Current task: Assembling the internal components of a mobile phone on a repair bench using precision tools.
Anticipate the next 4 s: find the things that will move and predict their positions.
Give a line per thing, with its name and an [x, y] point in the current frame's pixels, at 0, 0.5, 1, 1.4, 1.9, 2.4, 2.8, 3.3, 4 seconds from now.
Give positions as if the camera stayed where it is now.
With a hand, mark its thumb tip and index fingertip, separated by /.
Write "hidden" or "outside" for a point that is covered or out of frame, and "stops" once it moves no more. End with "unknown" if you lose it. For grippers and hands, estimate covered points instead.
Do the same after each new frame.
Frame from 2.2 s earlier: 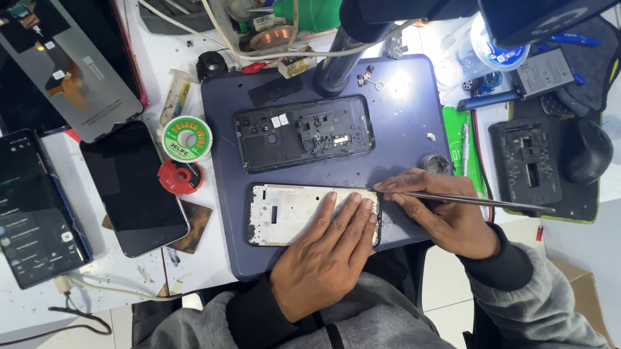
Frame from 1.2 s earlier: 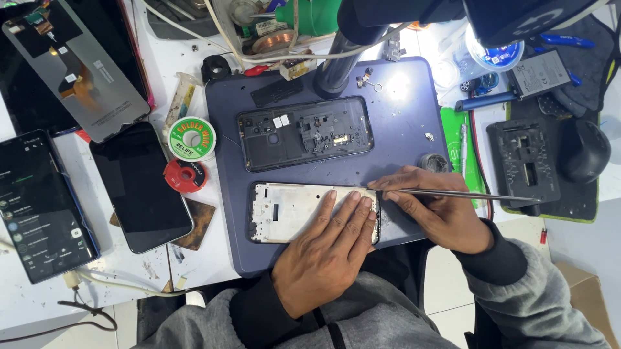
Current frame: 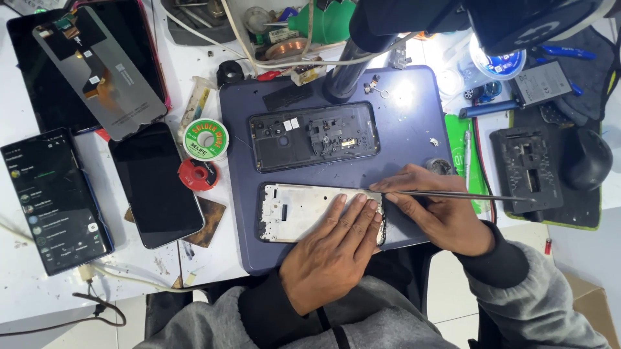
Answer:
long metal tweezers: [451, 196] [430, 192] [415, 186] [429, 189] [428, 190] [418, 191] [420, 187] [407, 174] [400, 179]
right hand: [391, 199]/[379, 189] [368, 198]/[354, 188] [358, 193]/[344, 183] [371, 194]/[361, 188] [369, 194]/[357, 188] [360, 194]/[347, 187] [363, 194]/[349, 185] [347, 185]/[332, 179] [345, 191]/[327, 185]

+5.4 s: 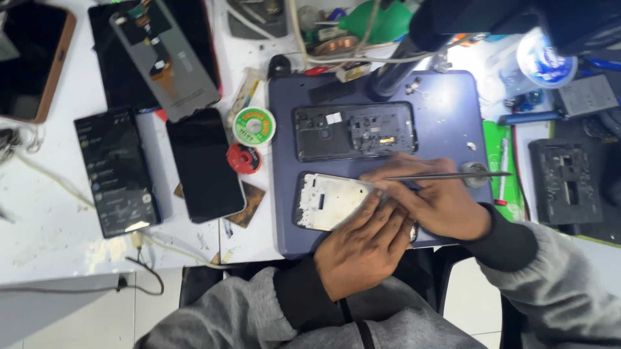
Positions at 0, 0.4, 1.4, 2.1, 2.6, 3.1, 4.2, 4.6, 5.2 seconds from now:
silver phone midframe with black rim: [355, 207] [355, 206] [353, 206] [352, 208] [352, 207] [352, 209] [377, 210] stops
long metal tweezers: [439, 176] [399, 169] [407, 168] [385, 161] [371, 158] [363, 163] outside [591, 204] outside
left hand: [414, 239]/[412, 216] [412, 237]/[410, 221] [409, 234]/[411, 221] [408, 238]/[409, 222] [407, 234]/[404, 226] [405, 237]/[405, 225] [444, 188]/[439, 202] [434, 178]/[434, 176] [421, 206]/[388, 205]
right hand: [383, 182]/[365, 177] [355, 176]/[338, 172] [360, 176]/[342, 174] [339, 174]/[324, 173] [329, 174]/[316, 172] [321, 179]/[306, 178] [531, 220]/[524, 204] [498, 205]/[496, 186] [524, 193]/[522, 180]

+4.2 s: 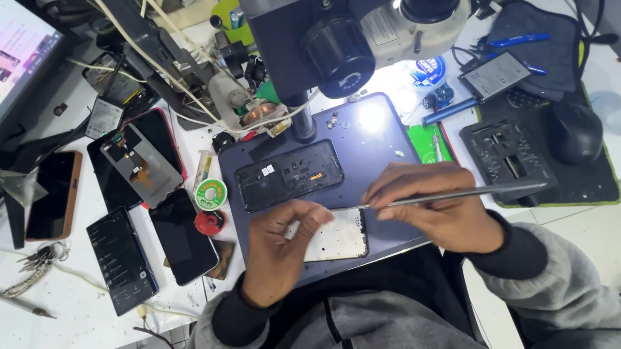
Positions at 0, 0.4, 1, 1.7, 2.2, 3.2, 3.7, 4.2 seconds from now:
silver phone midframe with black rim: [325, 238] [325, 238] [325, 238] [319, 234] [320, 236] [316, 229] stops
long metal tweezers: [452, 195] [426, 193] [460, 180] [410, 227] [417, 200] [409, 217] [403, 224] [397, 220]
left hand: [323, 211]/[330, 221] [315, 204]/[319, 201] [320, 228]/[293, 234] [327, 210]/[327, 205] [320, 206]/[316, 210] [348, 243]/[320, 194] stops
right hand: [376, 220]/[370, 209] [362, 213]/[358, 198] [385, 196]/[382, 186] [353, 223]/[351, 220] [363, 200]/[360, 199] [360, 204]/[355, 197] [358, 208]/[354, 199] [354, 199]/[348, 192]

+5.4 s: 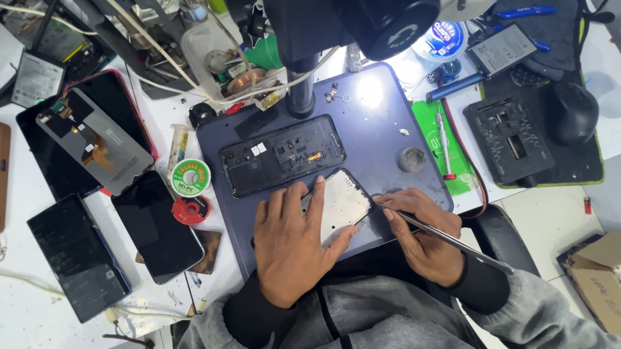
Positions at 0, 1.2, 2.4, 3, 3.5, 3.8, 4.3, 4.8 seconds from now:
silver phone midframe with black rim: [320, 213] [311, 218] [308, 206] [295, 231] [254, 237] [257, 237] [332, 216] [347, 224]
long metal tweezers: [441, 236] [460, 199] [467, 176] [350, 156] [330, 132] [332, 119] [354, 173] hidden
green phone circuit board: hidden hidden hidden [338, 186] [317, 161] [300, 150] stops
left hand: [354, 225]/[319, 180] [370, 220]/[358, 222] [350, 196]/[317, 165] [307, 184]/[313, 163] [239, 171]/[266, 171] [231, 178]/[249, 183] [292, 219]/[275, 210] [309, 228]/[276, 242]
right hand: [389, 213]/[383, 206] [395, 221]/[387, 210] [410, 189]/[402, 199] [341, 192]/[343, 186] [336, 164]/[333, 163] [340, 148]/[332, 134] [364, 206]/[362, 195] [396, 173]/[418, 191]

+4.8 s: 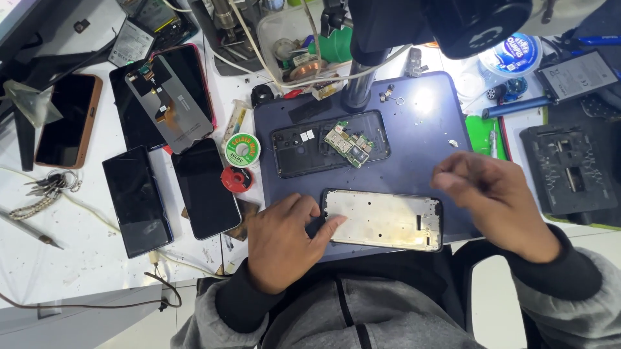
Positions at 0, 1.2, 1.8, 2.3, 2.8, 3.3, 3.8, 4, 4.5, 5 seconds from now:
long metal tweezers: hidden [488, 204] [485, 202] [448, 186] [443, 180] [444, 179] [439, 174] [430, 171] [388, 171] [395, 164]
left hand: [343, 216]/[310, 223] [387, 244]/[394, 222] [381, 243]/[394, 224] [380, 244]/[388, 224] [374, 240]/[387, 224] stops
right hand: [441, 179]/[460, 201] [427, 200]/[418, 193] [423, 199]/[412, 194] [393, 195]/[381, 190] [389, 192]/[377, 188] [390, 192]/[378, 188] [386, 190]/[376, 186] [376, 189]/[365, 189] [342, 187]/[331, 186] [339, 183]/[331, 182]

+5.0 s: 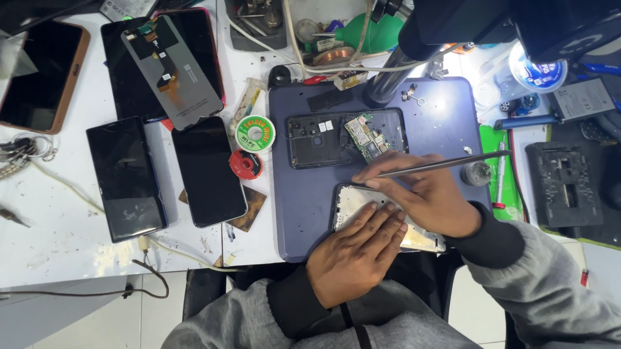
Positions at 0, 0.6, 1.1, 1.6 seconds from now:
long metal tweezers: [434, 166] [456, 201] [474, 193] [422, 186]
left hand: [393, 245]/[406, 225] [358, 191]/[351, 181] [356, 189]/[347, 200] [357, 205]/[330, 199]
right hand: [371, 180]/[360, 178] [406, 201]/[397, 197] [400, 199]/[396, 190] [375, 192]/[360, 184]

